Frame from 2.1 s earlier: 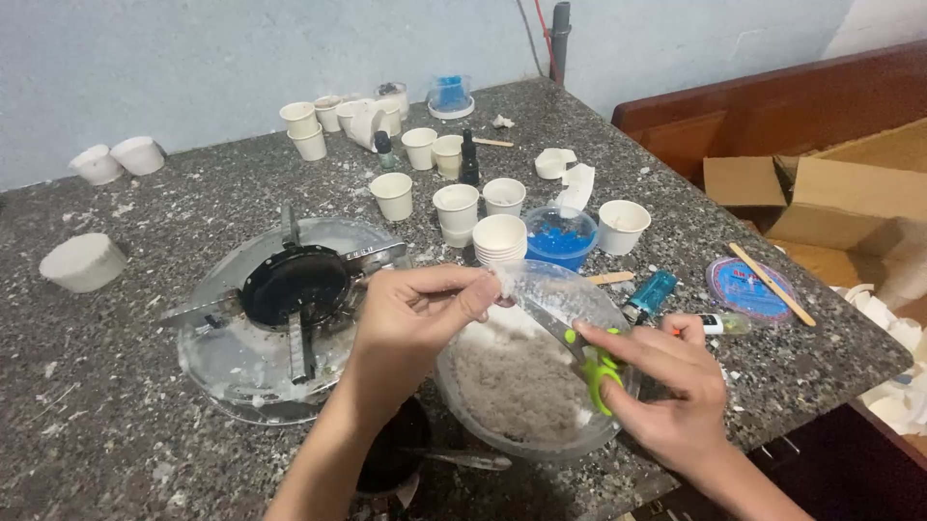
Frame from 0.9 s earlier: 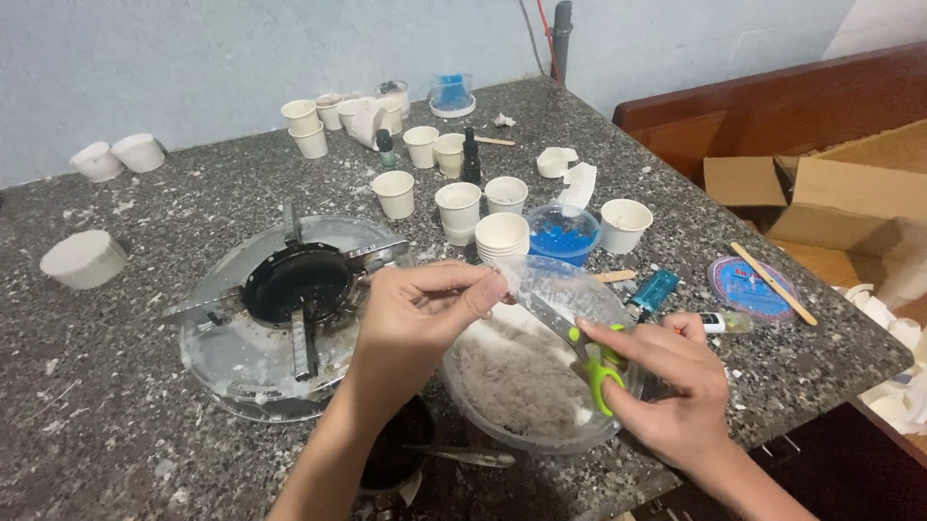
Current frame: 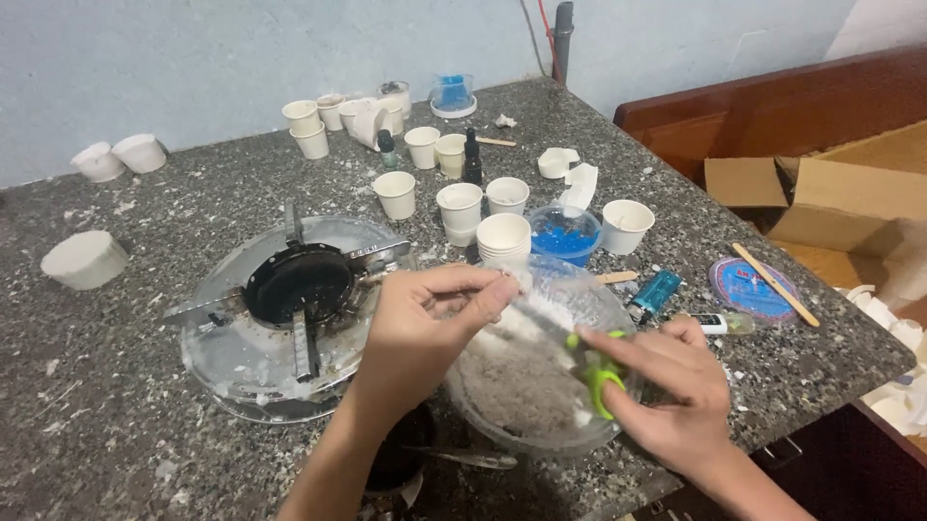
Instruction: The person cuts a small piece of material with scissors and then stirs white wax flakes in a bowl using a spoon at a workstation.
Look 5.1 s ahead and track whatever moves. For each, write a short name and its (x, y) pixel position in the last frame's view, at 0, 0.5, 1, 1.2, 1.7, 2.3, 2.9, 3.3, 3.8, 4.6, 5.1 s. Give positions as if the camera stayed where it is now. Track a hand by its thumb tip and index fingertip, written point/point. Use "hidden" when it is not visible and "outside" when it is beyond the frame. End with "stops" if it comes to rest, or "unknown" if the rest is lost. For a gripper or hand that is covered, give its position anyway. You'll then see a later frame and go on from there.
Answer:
small white wax piece: (516, 291) (520, 295) (503, 290) (505, 289) (508, 279) (500, 271) (509, 282) (503, 276) (516, 285) (507, 282) (497, 277)
left hand: (513, 293)/(525, 285) (518, 296)/(523, 299) (506, 285)/(513, 283) (504, 284)/(512, 291) (502, 285)/(516, 266) (490, 280)/(506, 259) (500, 286)/(518, 265) (494, 282)/(511, 264) (505, 287)/(523, 274) (494, 285)/(512, 271) (485, 278)/(501, 263)
right hand: (600, 370)/(599, 340) (608, 360)/(597, 322) (599, 363)/(589, 326) (605, 358)/(594, 328) (608, 361)/(589, 325) (602, 356)/(595, 325) (606, 363)/(587, 326) (602, 360)/(588, 324) (606, 369)/(583, 328) (601, 373)/(582, 333) (600, 364)/(589, 329)

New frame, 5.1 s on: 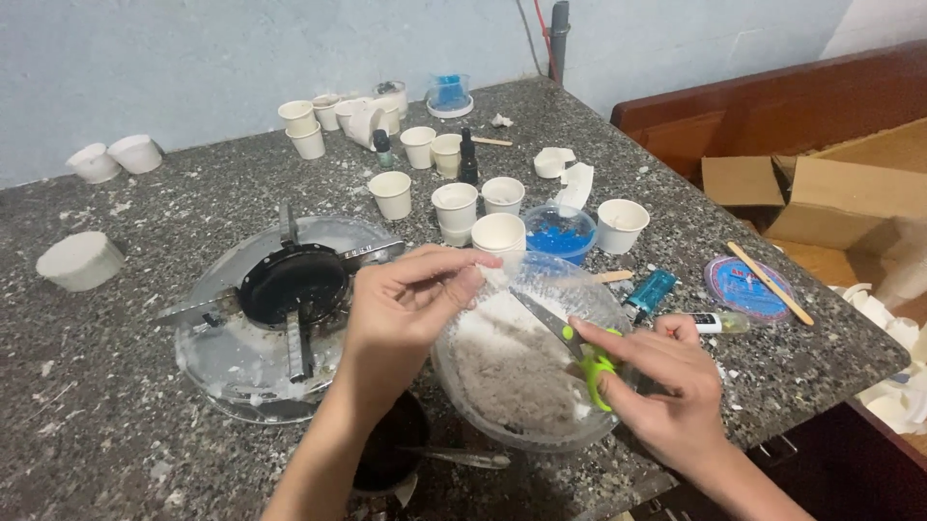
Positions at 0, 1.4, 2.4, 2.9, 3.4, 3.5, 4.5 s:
green-handled scissors: (575, 342) (578, 342) (578, 344) (575, 347) (578, 344) (581, 343) (630, 312)
small white wax piece: (491, 276) (507, 286) (507, 289) (507, 286) (495, 278) (490, 272) hidden
left hand: (479, 277)/(495, 263) (496, 289)/(512, 272) (499, 291)/(513, 277) (497, 288)/(512, 271) (484, 284)/(499, 261) (478, 279)/(495, 260) (488, 291)/(500, 264)
right hand: (595, 363)/(583, 328) (604, 368)/(577, 327) (597, 366)/(581, 327) (594, 369)/(582, 332) (596, 365)/(584, 332) (602, 366)/(581, 328) (624, 342)/(646, 296)

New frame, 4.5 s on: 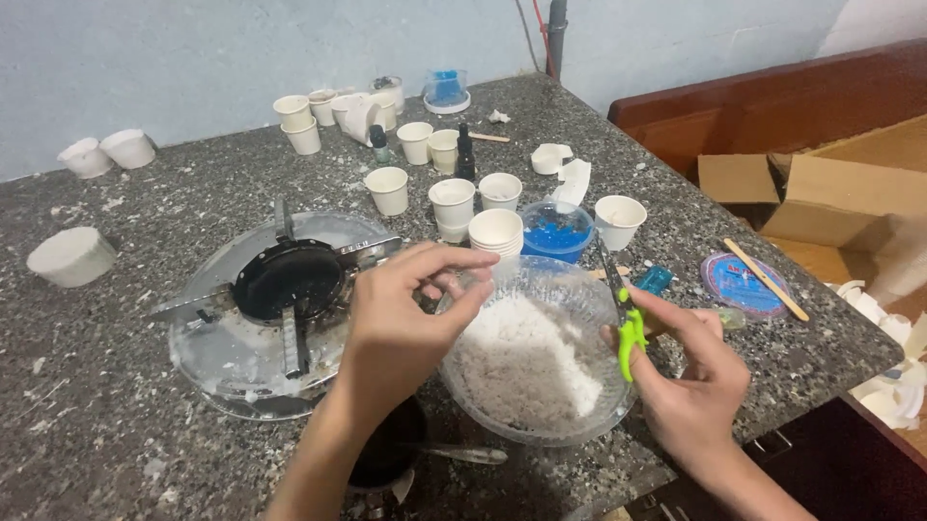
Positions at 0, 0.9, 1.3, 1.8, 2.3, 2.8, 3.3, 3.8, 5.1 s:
green-handled scissors: (624, 308) (667, 334) (686, 385) (681, 429) stops
metal spoon: (448, 452) (448, 452) (448, 452) (448, 452) (448, 452) (448, 452) (448, 452) (448, 452) (392, 429)
left hand: (482, 286)/(494, 260) (445, 259)/(420, 175) (503, 314)/(507, 314) (329, 196)/(496, 216) (117, 186)/(271, 93) (184, 183)/(324, 125) (197, 188)/(317, 133) (228, 190)/(342, 151) (104, 205)/(180, 158)
right hand: (618, 338)/(641, 293) (682, 358)/(666, 323) (685, 339)/(673, 338) (537, 14)/(494, 38) (519, 61)/outside (411, 93)/outside (398, 90)/outside (440, 193)/(454, 80) (408, 417)/(447, 420)

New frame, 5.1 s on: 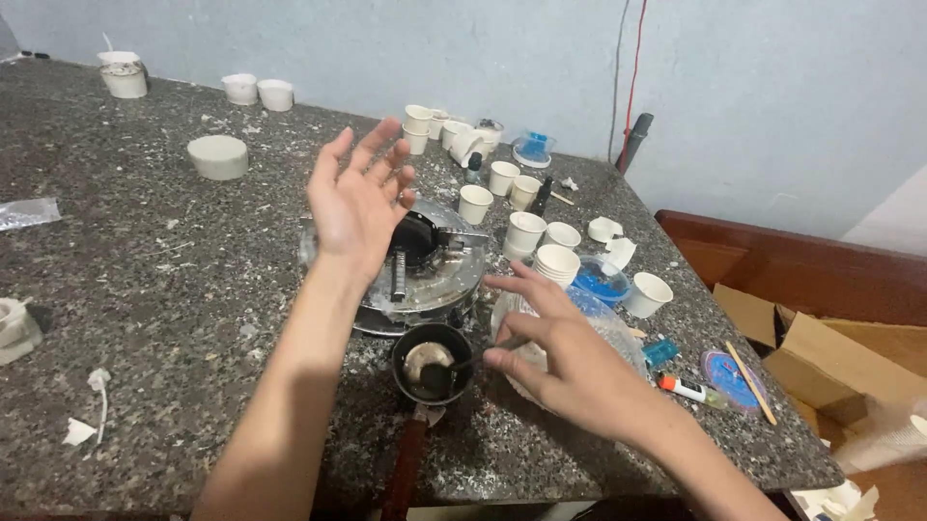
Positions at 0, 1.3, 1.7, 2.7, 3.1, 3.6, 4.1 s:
metal spoon: (475, 360) (588, 370) (617, 368) (617, 368) (617, 368) (617, 368) (610, 359)
small black pot with wooden handle: (432, 365) (432, 365) (431, 369) (605, 250) (548, 231) (527, 234) (525, 235)
left hand: (347, 136)/(396, 125) (329, 138)/(371, 130) (357, 145)/(397, 144) (542, 284)/(539, 271) (483, 196)/(492, 208) (424, 172)/(452, 188) (422, 167)/(452, 187)
right hand: (486, 358)/(508, 375) (550, 395)/(534, 350) (431, 441)/(395, 425) (578, 273)/(556, 272) (634, 260)/(646, 212) (701, 360)/(675, 413) (661, 360)/(679, 417)

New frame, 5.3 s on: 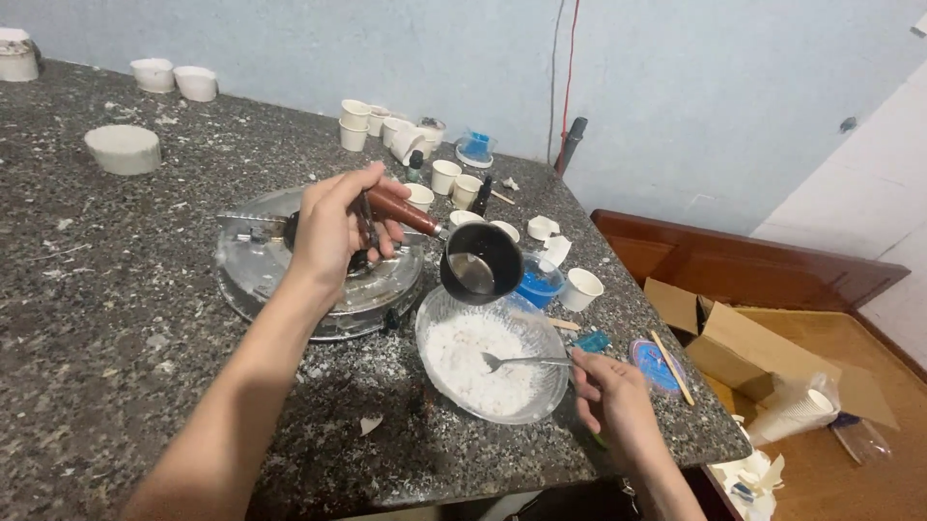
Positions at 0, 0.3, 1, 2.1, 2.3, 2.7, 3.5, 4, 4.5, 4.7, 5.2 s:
metal spoon: (536, 362) (546, 345) (530, 313) (521, 371) (516, 367) (526, 354) (560, 285) (561, 291) (509, 368) (499, 373) (495, 376)
small black pot with wooden handle: (479, 262) (475, 265) (477, 285) (474, 290) stops
clear bowl of white wax flakes: (491, 353) (491, 353) (491, 353) (479, 351) (473, 345) (470, 343) (468, 344) stops
left hand: (378, 167)/(406, 194) (377, 167)/(404, 194) (405, 185)/(425, 211) (404, 184)/(424, 211) (405, 185)/(424, 211) (399, 180)/(421, 209) stops
right hand: (575, 351)/(583, 388) (597, 345)/(603, 374) (593, 321)/(576, 344) (565, 359)/(570, 402) (562, 357)/(559, 393) (571, 353)/(573, 388) (634, 298)/(610, 329) (642, 320)/(613, 334) (576, 355)/(567, 394) (545, 366)/(540, 405) (539, 368)/(549, 409)

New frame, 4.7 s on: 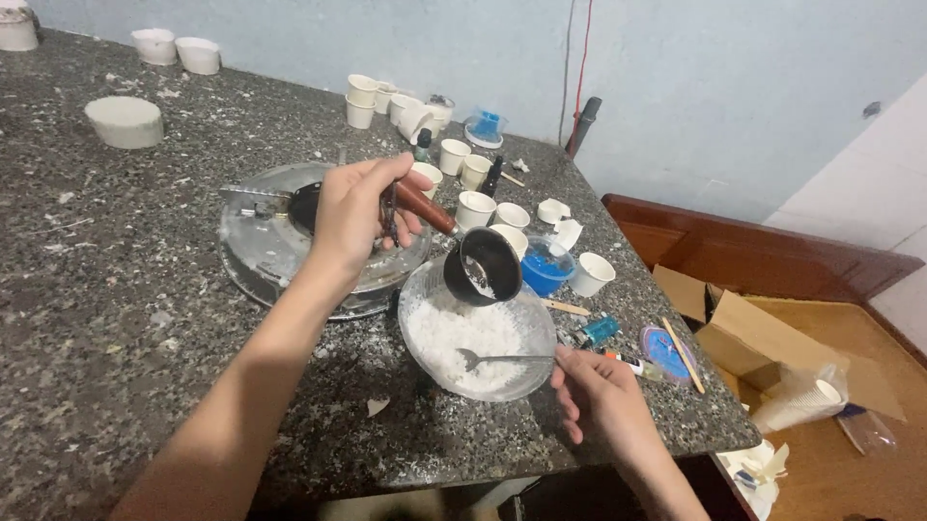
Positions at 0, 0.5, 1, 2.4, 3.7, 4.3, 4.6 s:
metal spoon: (517, 359) (512, 362) (511, 368) (547, 348) (536, 320) (502, 355) (491, 346)
left hand: (407, 158)/(429, 188) (408, 161)/(430, 190) (409, 160)/(430, 189) (396, 152)/(420, 178) stops
right hand: (558, 352)/(552, 391) (552, 354)/(561, 395) (551, 367)/(566, 405) (592, 341)/(589, 394) (577, 331)/(567, 372) (544, 362)/(536, 410) (539, 358)/(526, 400)

